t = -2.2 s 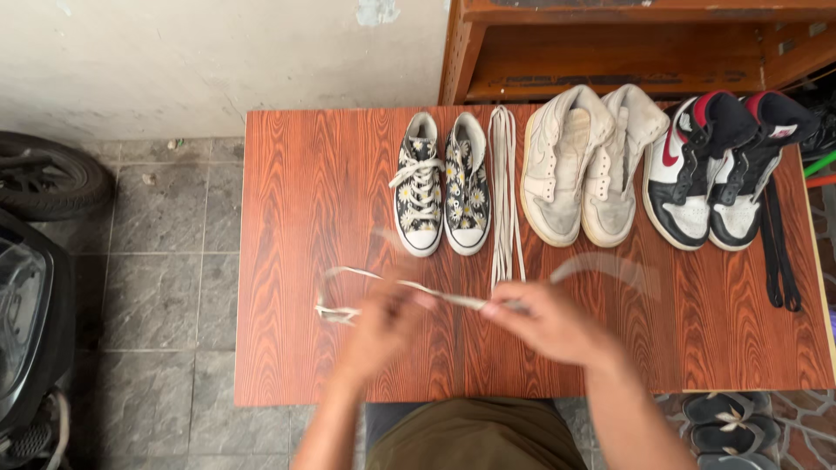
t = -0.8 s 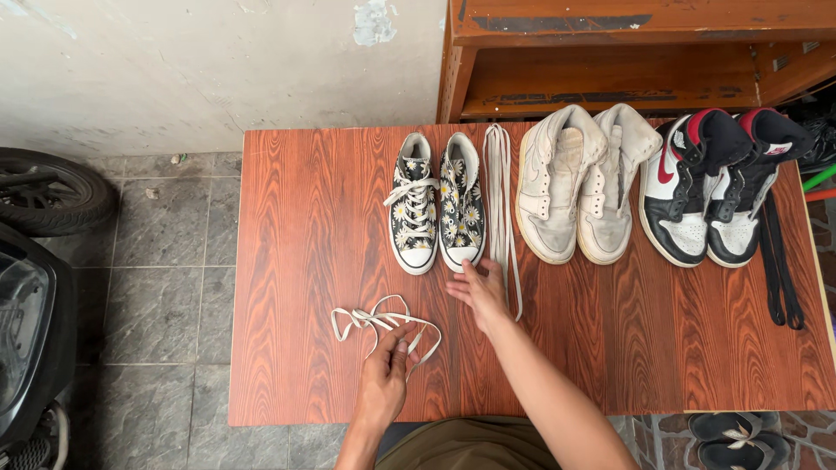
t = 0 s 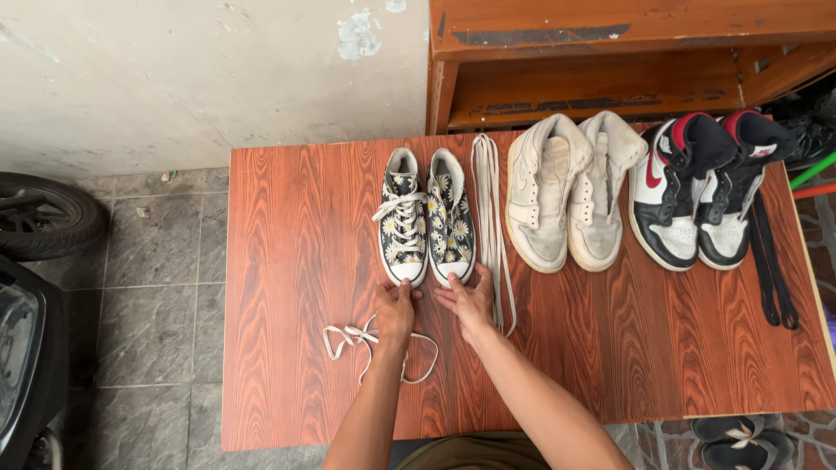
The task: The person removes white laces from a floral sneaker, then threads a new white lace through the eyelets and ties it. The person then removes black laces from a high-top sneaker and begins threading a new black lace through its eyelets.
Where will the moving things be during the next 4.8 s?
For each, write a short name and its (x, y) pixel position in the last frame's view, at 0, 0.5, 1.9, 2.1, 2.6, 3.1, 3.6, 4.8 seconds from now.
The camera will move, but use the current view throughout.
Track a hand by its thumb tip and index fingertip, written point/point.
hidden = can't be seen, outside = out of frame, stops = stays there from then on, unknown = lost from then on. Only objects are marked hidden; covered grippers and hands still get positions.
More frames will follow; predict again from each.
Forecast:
white shoelace: (366, 342) (366, 342) (360, 353) (351, 358) (337, 371) (340, 383) (350, 371) (277, 381)
left hand: (405, 280)/(395, 281) (404, 278)/(393, 280) (335, 452)/(343, 421) outside/(328, 449) outside outside/(317, 444) (360, 433)/(371, 411) (225, 433)/(231, 440)
right hand: (452, 275)/(474, 263) (451, 271)/(471, 260) (376, 399)/(367, 401) (360, 421)/(352, 425) (333, 462)/(327, 438) (346, 432)/(335, 419) (394, 396)/(385, 387) (244, 452)/(247, 399)

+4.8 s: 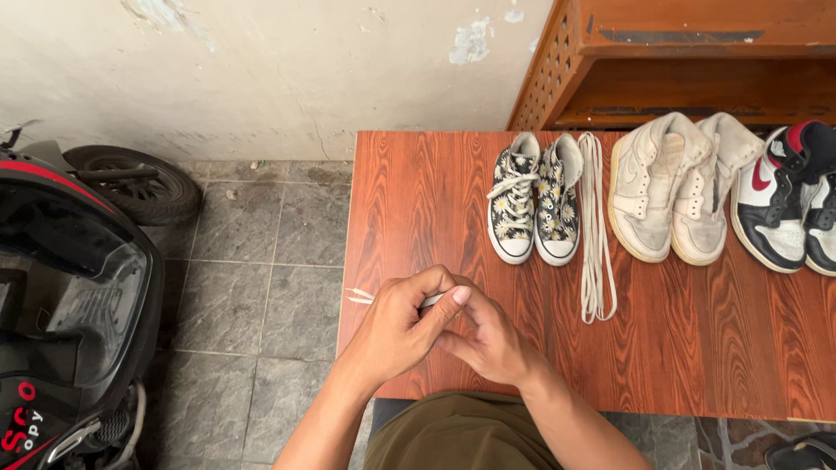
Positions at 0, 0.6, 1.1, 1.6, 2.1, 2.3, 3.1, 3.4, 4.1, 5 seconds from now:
white shoelace: (430, 302) (430, 335) (441, 301) (419, 326) (381, 323) (390, 331) (456, 361) (465, 345) (434, 314) (464, 328)
left hand: (459, 293)/(450, 308) (399, 289)/(388, 319) (389, 265)/(387, 294) (403, 290)/(397, 308) (315, 279)/(313, 305) (317, 298)/(306, 324) (457, 341)/(463, 343) (448, 349)/(446, 369) (453, 331)/(455, 339) (447, 329)/(441, 339)
right hand: (436, 335)/(434, 295) (473, 325)/(469, 346) (448, 338)/(461, 319) (419, 341)/(413, 329) (452, 341)/(452, 350) (465, 332)/(464, 341) (460, 354)/(463, 351) (485, 342)/(482, 337) (487, 333)/(487, 329) (499, 319)/(505, 303)

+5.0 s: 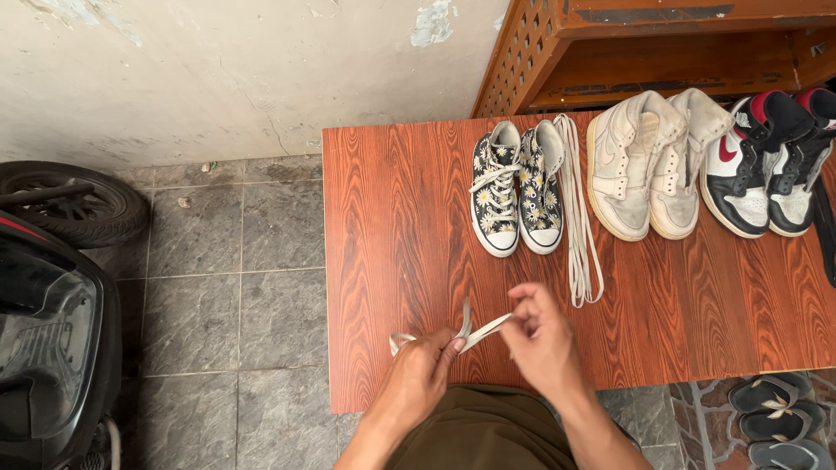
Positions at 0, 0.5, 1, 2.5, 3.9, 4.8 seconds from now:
left hand: (458, 341)/(451, 351) (446, 340)/(442, 348) (449, 339)/(446, 344) (470, 340)/(463, 363) (473, 339)/(476, 351) (476, 352)/(477, 352)
right hand: (506, 321)/(510, 305) (515, 323)/(510, 311) (514, 316)/(510, 310) (496, 342)/(504, 337) (497, 334)/(498, 317) (479, 361)/(467, 333)

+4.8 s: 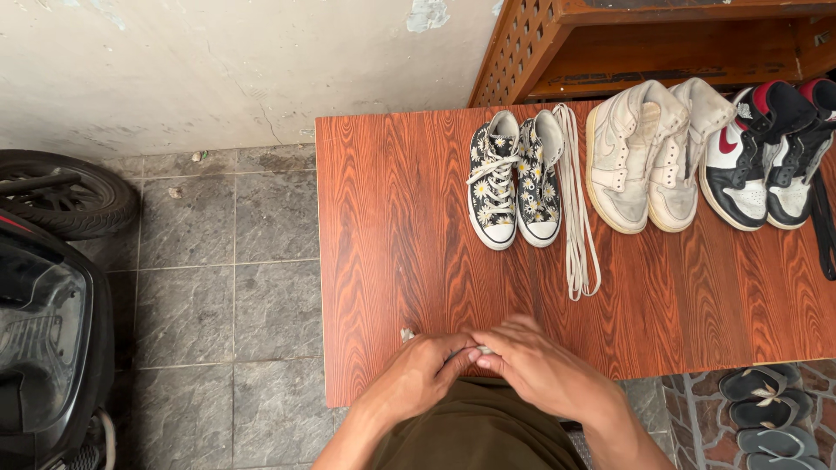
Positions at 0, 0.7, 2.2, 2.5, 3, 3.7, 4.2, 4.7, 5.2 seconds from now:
white shoelace: (481, 350) (438, 251) (448, 196) (448, 192) (448, 192) (444, 197) (440, 192) (435, 201) (435, 201)
left hand: (475, 354)/(475, 353) (378, 177)/(373, 188) (442, 109)/(436, 108) (443, 96)/(425, 88) (448, 271)/(445, 262) (446, 121)/(426, 111) (437, 116)/(430, 101) (432, 150)/(419, 138) (424, 344)/(420, 337)
right hand: (478, 362)/(466, 333) (502, 322)/(490, 328) (457, 280)/(458, 290) (466, 291)/(467, 296) (491, 293)/(488, 293) (448, 298)/(450, 272) (448, 300)/(451, 274) (497, 250)/(498, 250) (498, 245)/(493, 247)

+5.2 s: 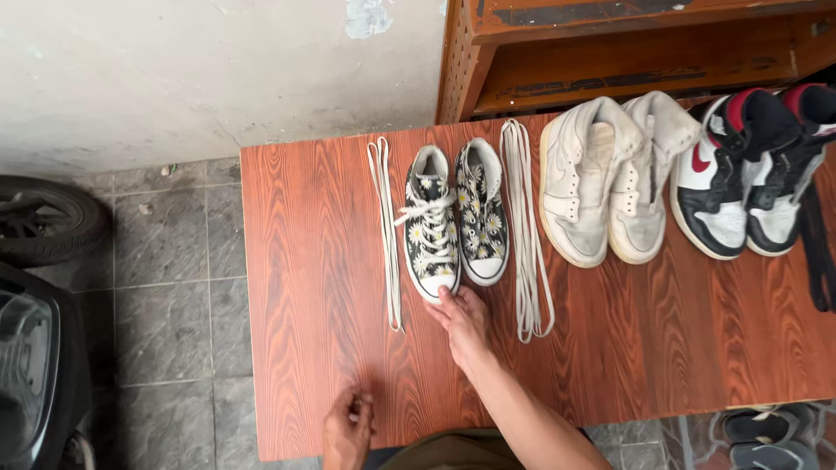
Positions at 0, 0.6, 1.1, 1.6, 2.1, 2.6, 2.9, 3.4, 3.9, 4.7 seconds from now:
black daisy-print sneaker: (431, 228) (458, 361) (471, 396) (475, 415) (479, 409) (479, 409) (479, 409) (473, 388) (478, 380) (502, 370)
white shoelace: (431, 219) (458, 347) (471, 379) (473, 390) (482, 395) (477, 398) (477, 394) (471, 378) (476, 391) (514, 386)
left hand: (368, 395)/(367, 385) (388, 430)/(391, 415) (437, 435)/(433, 415) (462, 395)/(449, 378) (466, 419)/(460, 416) (471, 443)/(464, 439) (407, 456)/(395, 456) (469, 384)/(452, 370) (481, 389)/(442, 351) (519, 403)/(483, 379)
right hand: (445, 291)/(443, 290) (484, 419)/(481, 412) (511, 441)/(532, 415) (483, 386)/(489, 377) (521, 392)/(515, 385) (494, 382)/(493, 377) (565, 347)/(557, 348) (478, 374)/(492, 370) (483, 394)/(485, 388) (542, 421)/(555, 413)

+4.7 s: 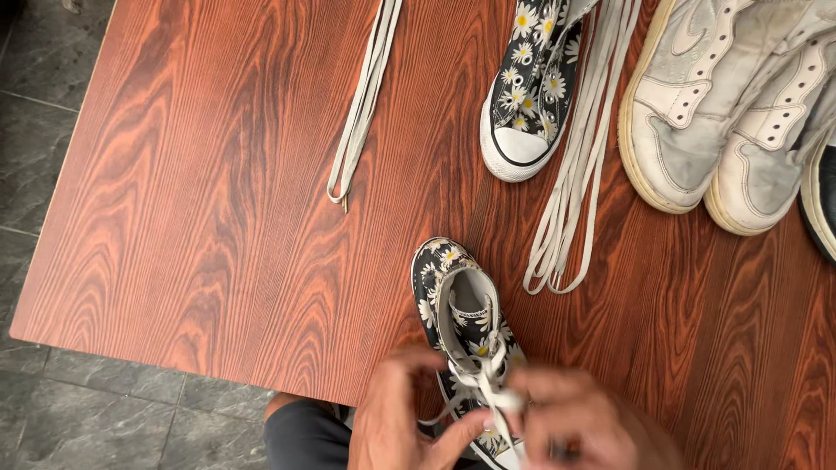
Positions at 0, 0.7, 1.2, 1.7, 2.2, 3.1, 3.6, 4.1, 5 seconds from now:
black daisy-print sneaker: (473, 352) (476, 370) (476, 370) (476, 370) (467, 378) (470, 368) (470, 373) (472, 366) (467, 380)
white shoelace: (489, 384) (490, 368) (488, 403) (481, 400) (465, 395) (467, 373) (470, 407) (503, 368) (482, 400)
left hand: (489, 418)/(437, 353) (462, 371)/(455, 365) (324, 440)/(324, 431) outside/(271, 459) (410, 417)/(409, 399) (415, 412)/(400, 400) (416, 418)/(397, 403) (412, 411)/(392, 401) (422, 420)/(410, 408)
right hand: (528, 466)/(553, 459) (500, 344)/(508, 339) (622, 315)/(615, 304) (587, 399)/(599, 362) (434, 411)/(426, 387) (531, 340)/(526, 332) (457, 423)/(459, 420) (719, 415)/(682, 433) (554, 460)/(549, 437)

